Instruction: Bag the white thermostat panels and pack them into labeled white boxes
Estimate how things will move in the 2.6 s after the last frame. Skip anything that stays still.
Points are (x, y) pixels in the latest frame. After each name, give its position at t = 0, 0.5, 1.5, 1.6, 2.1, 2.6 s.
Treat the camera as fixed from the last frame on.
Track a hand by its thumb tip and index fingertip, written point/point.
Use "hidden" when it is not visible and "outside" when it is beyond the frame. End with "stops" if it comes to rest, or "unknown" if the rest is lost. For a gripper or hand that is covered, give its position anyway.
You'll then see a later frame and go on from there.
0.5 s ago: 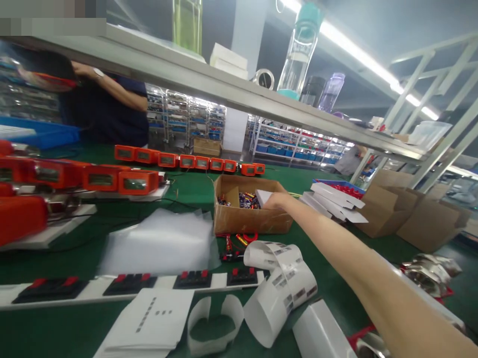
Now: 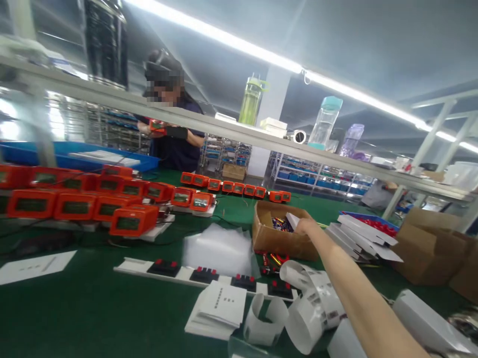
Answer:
white cardboard box: hidden (272, 208) outside outside outside outside

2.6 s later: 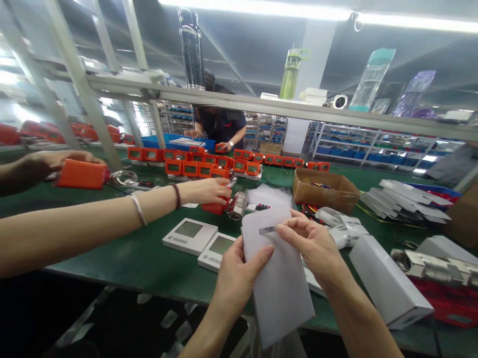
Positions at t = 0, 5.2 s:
white cardboard box: (278, 273) (309, 265)
bagged white thermostat panel: (313, 279) (329, 255)
left hand: (273, 245)/(264, 236) (292, 257)/(280, 227)
right hand: (277, 226)/(279, 234) (333, 266)/(342, 231)

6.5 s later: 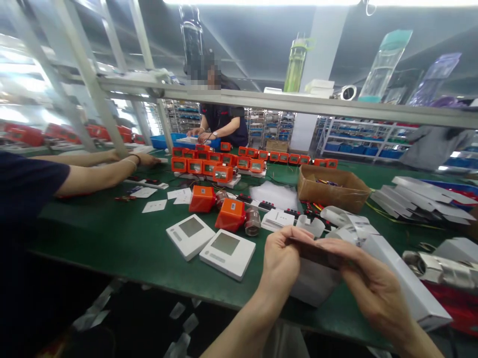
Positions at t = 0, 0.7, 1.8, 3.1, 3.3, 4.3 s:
white cardboard box: (315, 271) (309, 265) (306, 265) (379, 274) (377, 268) (375, 272)
left hand: (303, 248)/(314, 250) (309, 243)/(304, 236) (299, 245)/(306, 246) (387, 323)/(374, 271) (390, 311)/(370, 264) (320, 319)/(332, 288)
right hand: (338, 266)/(325, 256) (329, 255)/(319, 240) (326, 265)/(319, 245) (385, 322)/(394, 329) (390, 314)/(397, 322) (363, 318)/(359, 346)

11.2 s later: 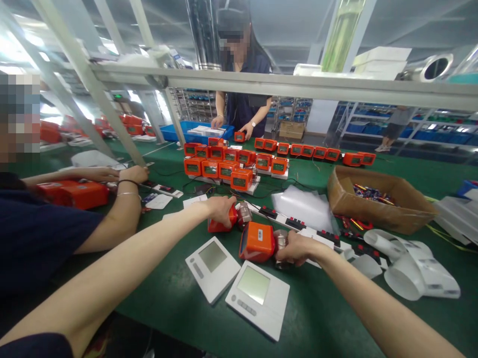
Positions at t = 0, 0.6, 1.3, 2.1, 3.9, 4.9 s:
orange actuator with metal valve: (228, 216) (221, 196) (218, 221) outside outside outside
orange actuator with metal valve: (264, 243) (273, 237) (286, 228) outside hidden hidden
white thermostat panel: (213, 266) (213, 266) (213, 266) (213, 266) (215, 264) (291, 319)
white thermostat panel: (258, 297) (258, 297) (258, 297) (258, 297) (258, 297) (366, 355)
left hand: (230, 229)/(234, 206) (219, 206)/(216, 189) (238, 236)/(193, 205) outside/(470, 340) (217, 305)/(205, 277) (288, 315)/(267, 280)

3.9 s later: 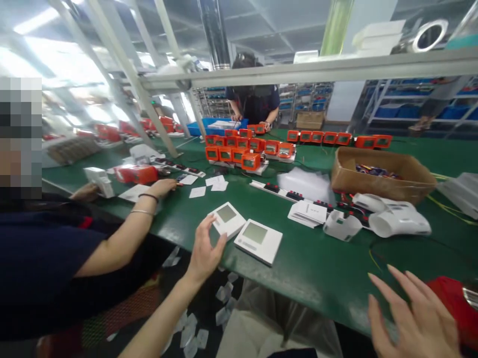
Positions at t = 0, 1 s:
white thermostat panel: (227, 219) (284, 264)
white thermostat panel: (258, 240) (331, 275)
left hand: (225, 234)/(218, 217) (277, 250)/(264, 229)
right hand: (372, 304)/(375, 274) (336, 289)/(334, 245)

